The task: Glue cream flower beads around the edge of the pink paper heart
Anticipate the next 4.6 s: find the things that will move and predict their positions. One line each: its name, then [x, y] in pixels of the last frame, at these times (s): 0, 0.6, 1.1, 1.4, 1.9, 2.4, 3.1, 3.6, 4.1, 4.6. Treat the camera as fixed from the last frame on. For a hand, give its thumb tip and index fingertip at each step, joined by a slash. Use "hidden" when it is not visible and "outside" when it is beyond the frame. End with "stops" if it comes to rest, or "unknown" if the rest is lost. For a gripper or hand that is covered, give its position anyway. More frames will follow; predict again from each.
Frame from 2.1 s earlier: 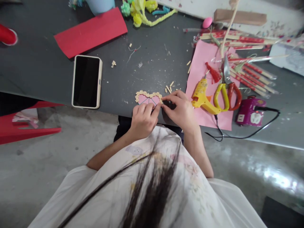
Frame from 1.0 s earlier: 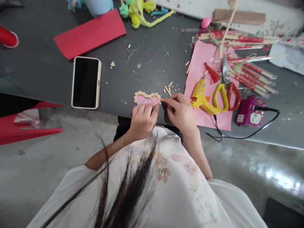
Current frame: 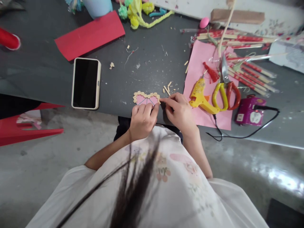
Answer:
left hand: [155, 113]/[158, 103] [155, 114]/[159, 105] [157, 106]/[159, 100] [159, 106]/[158, 102] [158, 105]/[155, 104] [158, 104]/[156, 102] [160, 110]/[159, 104] [162, 115]/[159, 104] stops

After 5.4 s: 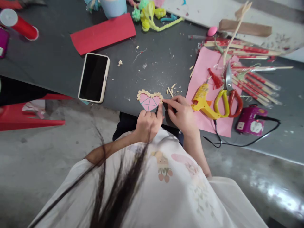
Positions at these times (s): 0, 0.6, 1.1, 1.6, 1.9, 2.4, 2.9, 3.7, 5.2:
left hand: [164, 116]/[161, 105] [164, 116]/[161, 104] [163, 116]/[160, 104] [163, 116]/[160, 105] [163, 116]/[160, 105] [165, 117]/[161, 105] [165, 117]/[161, 105] [165, 116]/[161, 104] [162, 104]/[162, 106]
right hand: [171, 107]/[162, 100] [171, 107]/[162, 101] [168, 105]/[162, 100] [166, 102]/[162, 100] [168, 102]/[162, 100] [168, 102]/[162, 100] [167, 103]/[162, 101] [170, 104]/[163, 100] [205, 113]/[211, 109]

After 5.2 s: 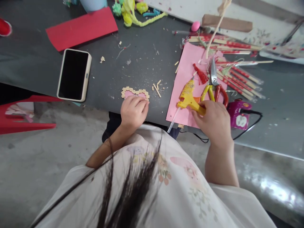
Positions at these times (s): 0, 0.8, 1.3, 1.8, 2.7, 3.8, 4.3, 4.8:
yellow hot glue gun: [188, 99] [198, 98] [208, 112] [204, 121] [199, 119] [200, 120] [193, 103] [186, 98]
cream flower bead: hidden hidden [154, 105] [156, 110] [156, 111] [155, 110] [148, 106] [147, 101]
left hand: [147, 102]/[148, 104] [146, 103]/[148, 104] [152, 109]/[152, 109] [152, 113]/[154, 114] [152, 116]/[155, 115] [152, 115]/[156, 118] [146, 110]/[149, 109] [147, 105]/[148, 105]
right hand: [191, 110]/[198, 105] [196, 111]/[202, 95] [198, 121]/[197, 123] [197, 134]/[189, 131] [193, 132]/[187, 132] [194, 132]/[185, 128] [193, 113]/[194, 100] [190, 107]/[193, 91]

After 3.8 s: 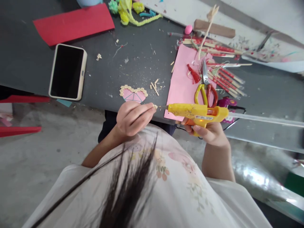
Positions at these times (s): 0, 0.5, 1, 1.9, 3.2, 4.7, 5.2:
yellow hot glue gun: [197, 115] [189, 100] [181, 96] [181, 89] stops
cream flower bead: [155, 107] [148, 103] [146, 99] stops
left hand: [153, 111]/[158, 114] [146, 108]/[149, 107] [146, 103]/[147, 103] [147, 102]/[147, 101] [147, 102]/[148, 100] [140, 109]/[142, 104] [140, 108]/[144, 101]
right hand: [191, 127]/[183, 123] [188, 110]/[189, 98] [186, 104]/[188, 90] [154, 91]/[147, 95] [155, 94]/[149, 98] [148, 98]/[147, 98] [146, 98]/[147, 98]

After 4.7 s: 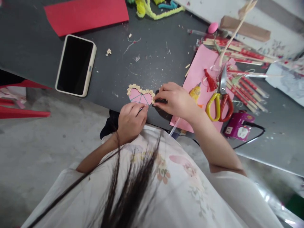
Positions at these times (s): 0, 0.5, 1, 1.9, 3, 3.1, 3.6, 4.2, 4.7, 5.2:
pink paper heart: [141, 98] [140, 98] [141, 99] [145, 97] [147, 100] [145, 98] [141, 98] stops
curved chain of cream flower beads: [142, 91] [142, 90] [142, 90] [150, 91] [148, 91] [144, 89] stops
left hand: [146, 113]/[149, 107] [145, 112]/[150, 105] [137, 106]/[143, 100] [148, 102]/[154, 99] [146, 102]/[151, 100] [144, 106]/[151, 103] [145, 110]/[152, 105] stops

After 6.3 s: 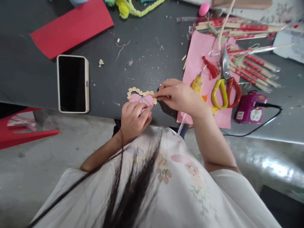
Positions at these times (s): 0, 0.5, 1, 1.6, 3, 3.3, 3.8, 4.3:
left hand: [150, 113]/[153, 107] [159, 105]/[152, 104] [157, 103]/[152, 104] [144, 111]/[143, 110] [132, 106]/[132, 91] stops
right hand: [159, 97]/[153, 99] [159, 97]/[153, 99] [160, 97]/[153, 99] [162, 96]/[154, 97] [158, 104]/[154, 95] stops

